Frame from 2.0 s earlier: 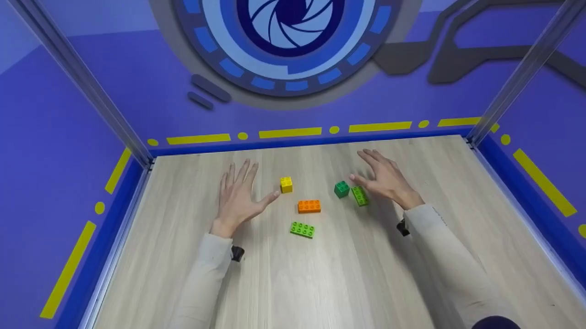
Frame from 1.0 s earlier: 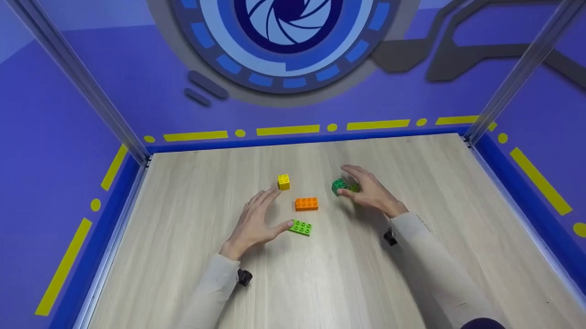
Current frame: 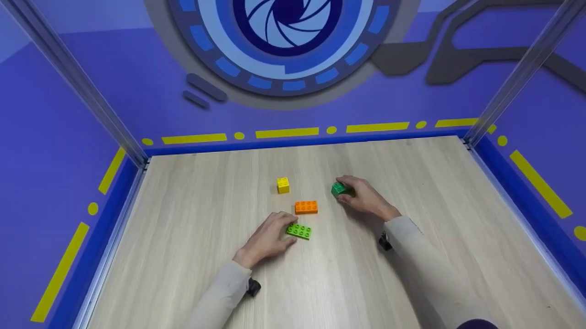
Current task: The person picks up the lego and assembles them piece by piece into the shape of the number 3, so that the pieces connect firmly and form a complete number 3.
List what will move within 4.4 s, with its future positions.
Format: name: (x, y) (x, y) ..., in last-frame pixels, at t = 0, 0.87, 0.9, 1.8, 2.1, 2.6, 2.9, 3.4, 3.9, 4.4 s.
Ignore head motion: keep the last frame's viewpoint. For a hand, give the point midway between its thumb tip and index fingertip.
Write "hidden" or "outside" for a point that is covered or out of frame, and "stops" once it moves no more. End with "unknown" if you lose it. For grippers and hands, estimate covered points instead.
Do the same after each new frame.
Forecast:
light green flat lego plate: (299, 231) (304, 232) (304, 232) (311, 234) stops
dark green square lego brick: (339, 189) (340, 190) (340, 190) (339, 196) (337, 198) (336, 202) (335, 203) (335, 207) (334, 212) (329, 217)
left hand: (301, 232) (305, 233) (305, 233) (312, 236) stops
right hand: (340, 191) (343, 189) (343, 190) (342, 199) (340, 201) (339, 207) (338, 209) (339, 212) (337, 217) (334, 221)

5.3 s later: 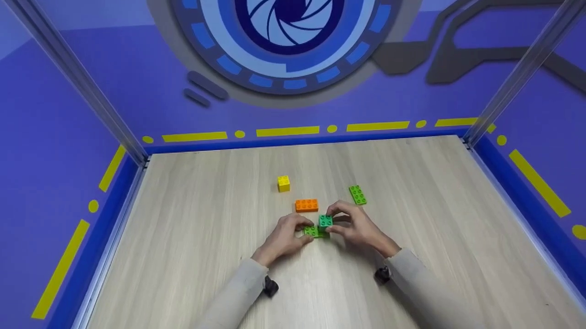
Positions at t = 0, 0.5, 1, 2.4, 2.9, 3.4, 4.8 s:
right hand: (330, 227) (328, 230) (326, 232) (326, 231) (326, 216) (321, 206) (312, 209)

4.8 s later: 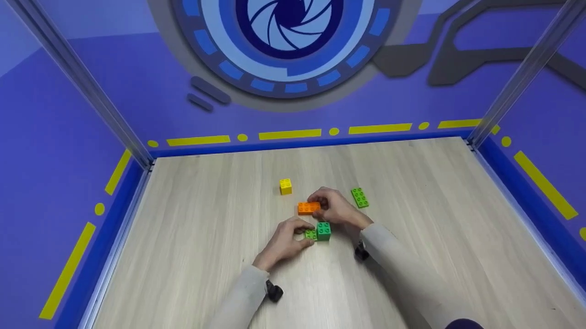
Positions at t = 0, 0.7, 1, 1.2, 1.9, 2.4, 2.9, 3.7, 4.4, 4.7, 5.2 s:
orange rectangular lego brick: (309, 208) (311, 205) (313, 203) (314, 202) (317, 204) (318, 210) (317, 216) (316, 224) stops
right hand: (314, 212) (317, 208) (318, 206) (320, 205) (322, 208) (323, 214) (322, 221) (323, 228) stops

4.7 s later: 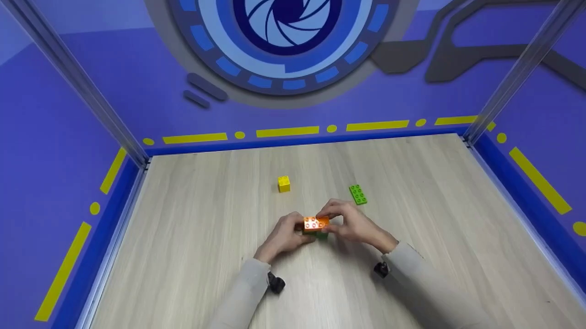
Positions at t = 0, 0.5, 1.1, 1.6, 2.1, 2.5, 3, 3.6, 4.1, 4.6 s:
left hand: (318, 236) (317, 236) (317, 236) (315, 235) (314, 236) (306, 224) (294, 200) (291, 186) (289, 185) (287, 185)

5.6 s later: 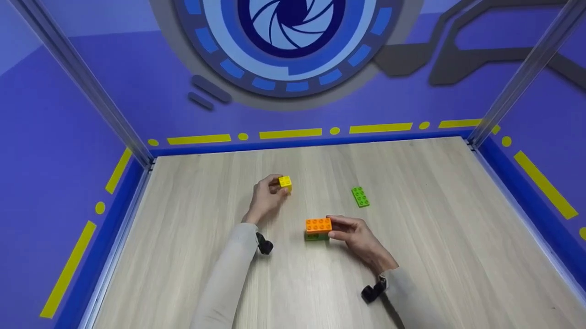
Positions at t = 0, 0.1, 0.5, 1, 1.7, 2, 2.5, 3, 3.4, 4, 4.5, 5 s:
yellow square lego brick: (286, 183) (286, 183) (289, 184) (292, 185) (293, 187) (295, 190) (302, 194) (310, 201) (315, 204) (320, 209) (322, 212) (323, 215)
left hand: (289, 186) (289, 186) (292, 187) (295, 188) (298, 192) (300, 194) (306, 198) (315, 205) (320, 208) (324, 213) (327, 216) (328, 220)

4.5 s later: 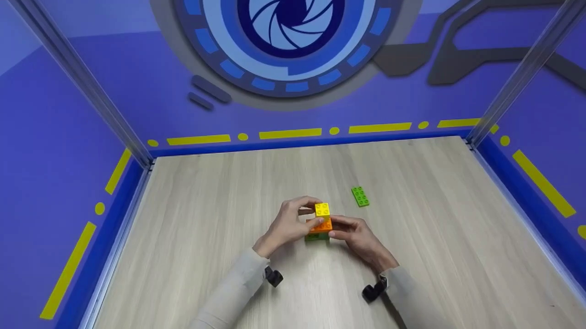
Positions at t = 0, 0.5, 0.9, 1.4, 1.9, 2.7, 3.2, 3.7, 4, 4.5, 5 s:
left hand: (327, 215) (328, 219) (330, 221) (331, 222) (331, 223) (331, 224) (331, 225) (330, 225) (331, 225) (325, 224) (321, 228)
right hand: (328, 227) (328, 227) (329, 227) (329, 227) (329, 228) (329, 227) (329, 228) (329, 228) (329, 228) (334, 224) (342, 218)

